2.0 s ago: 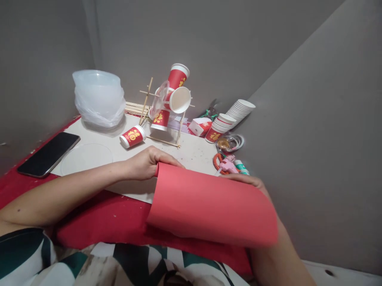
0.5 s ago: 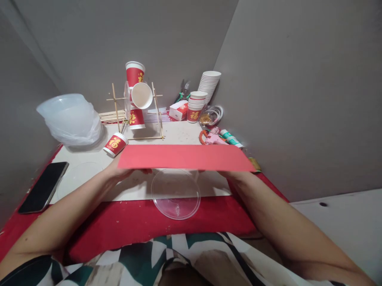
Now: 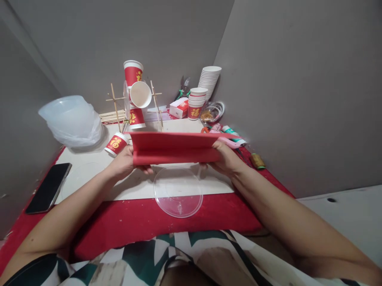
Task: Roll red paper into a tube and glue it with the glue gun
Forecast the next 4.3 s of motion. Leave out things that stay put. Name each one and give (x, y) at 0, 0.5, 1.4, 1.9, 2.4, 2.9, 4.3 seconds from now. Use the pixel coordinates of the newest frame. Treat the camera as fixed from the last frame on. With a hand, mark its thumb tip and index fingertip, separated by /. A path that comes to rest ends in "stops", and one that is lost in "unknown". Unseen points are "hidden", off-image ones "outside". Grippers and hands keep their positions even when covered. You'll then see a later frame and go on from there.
red paper sheet: (178, 149) (177, 152) (175, 151) (175, 154) (173, 156) (174, 155) (174, 160)
right hand: (197, 155)/(198, 159) (194, 160)/(196, 161) (194, 160)/(196, 160) (193, 160)/(192, 157) (192, 163)/(190, 158) (193, 161)/(196, 165) (191, 163)/(183, 159)

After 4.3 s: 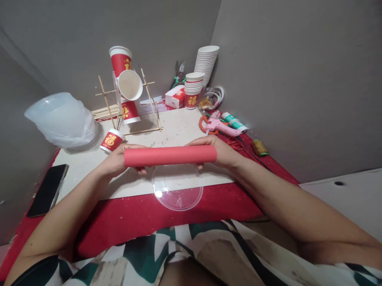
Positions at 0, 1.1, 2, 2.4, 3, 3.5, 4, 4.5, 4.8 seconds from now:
red paper sheet: (170, 155) (172, 147) (175, 145) (173, 150) (171, 156) (172, 155) (173, 155) stops
left hand: (147, 160)/(152, 159) (142, 147)/(148, 145) (138, 142)/(141, 136) (140, 146)/(144, 139) (149, 161)/(156, 156) (152, 161)/(157, 159) (152, 161)/(158, 159) (153, 159)/(158, 157) (153, 158)/(159, 155)
right hand: (188, 157)/(180, 153) (190, 152)/(182, 148) (192, 151)/(186, 150) (188, 153)/(180, 149) (189, 162)/(177, 151) (188, 155)/(177, 150) (189, 153)/(184, 151) (190, 149)/(183, 147) (189, 146)/(183, 146)

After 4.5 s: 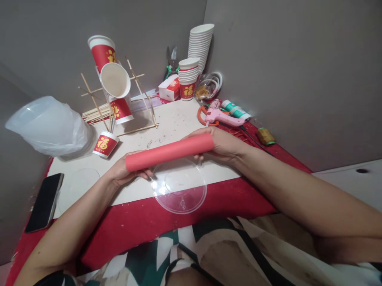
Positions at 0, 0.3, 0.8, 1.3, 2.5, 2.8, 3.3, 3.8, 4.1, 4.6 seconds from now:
red paper sheet: (170, 152) (170, 152) (171, 153) (174, 153) (174, 154) (174, 155) (177, 156) (188, 127) (186, 125) (179, 139)
clear round plastic lid: (180, 185) (180, 185) (180, 185) (180, 185) (180, 185) (180, 185) (180, 185) (180, 185) (179, 185) (179, 176)
left hand: (150, 162)/(156, 158) (150, 161)/(157, 155) (152, 162)/(156, 154) (156, 166)/(158, 152) (155, 164)/(159, 154) (156, 164)/(160, 154) (158, 169)/(160, 156) (130, 139)/(138, 141) (183, 214)/(193, 194) (181, 206)/(183, 183)
right hand: (188, 148)/(181, 146) (188, 144)/(181, 145) (192, 146)/(179, 141) (193, 144)/(186, 139) (195, 147)/(185, 143) (196, 147)/(182, 140) (194, 152)/(183, 147) (205, 128)/(199, 122) (200, 126)/(196, 122) (194, 141)/(187, 134)

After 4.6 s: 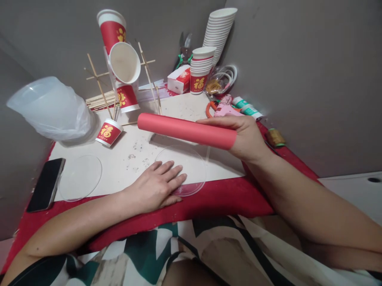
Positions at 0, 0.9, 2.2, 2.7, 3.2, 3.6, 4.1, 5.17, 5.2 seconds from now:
red paper sheet: (186, 131) (182, 135) (167, 148) (172, 141) (183, 123) (185, 123) (185, 122) (186, 127) (185, 127)
left hand: (181, 198)/(185, 177) (182, 191)/(179, 175) (181, 189)/(177, 179) (171, 176)/(178, 169) (168, 172)/(176, 168) (171, 178)/(175, 175) (178, 187)/(178, 185) (159, 158)/(155, 156) (159, 158)/(155, 156)
right hand: (201, 134)/(195, 126) (198, 139)/(191, 131) (185, 155)/(171, 149) (189, 146)/(178, 134) (196, 131)/(190, 126) (197, 131)/(195, 129) (198, 128)/(195, 128) (199, 132)/(199, 128) (199, 132)/(198, 128)

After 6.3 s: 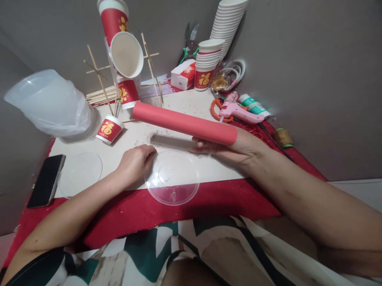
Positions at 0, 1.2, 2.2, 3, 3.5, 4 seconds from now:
red paper sheet: (184, 123) (182, 150) (180, 145) (179, 144) (180, 139) (180, 139)
clear round plastic lid: (173, 178) (156, 168) stops
left hand: (151, 156)/(155, 158) (153, 151)/(159, 142) (152, 149)/(156, 146) (152, 149)/(159, 147) (147, 141)/(154, 140) (146, 139)/(152, 139)
right hand: (202, 133)/(200, 130) (196, 147)/(191, 142) (198, 141)/(195, 137) (197, 148)/(200, 149) (204, 147)/(204, 147) (202, 145)/(201, 146)

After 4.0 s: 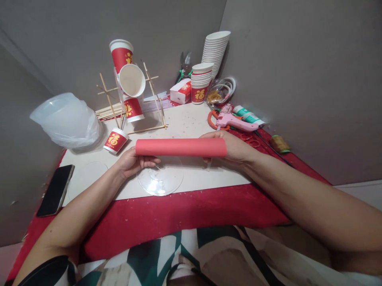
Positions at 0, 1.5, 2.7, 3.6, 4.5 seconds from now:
red paper sheet: (181, 147) (177, 142) (174, 138) (176, 136) (190, 149)
left hand: (150, 148)/(156, 148) (151, 151)/(154, 147) (152, 151)/(152, 148) (157, 154)/(156, 142) (164, 164)/(165, 151)
right hand: (201, 152)/(200, 153) (201, 133)/(197, 131) (201, 137)/(197, 133) (218, 118)/(209, 125) (206, 139)/(205, 136)

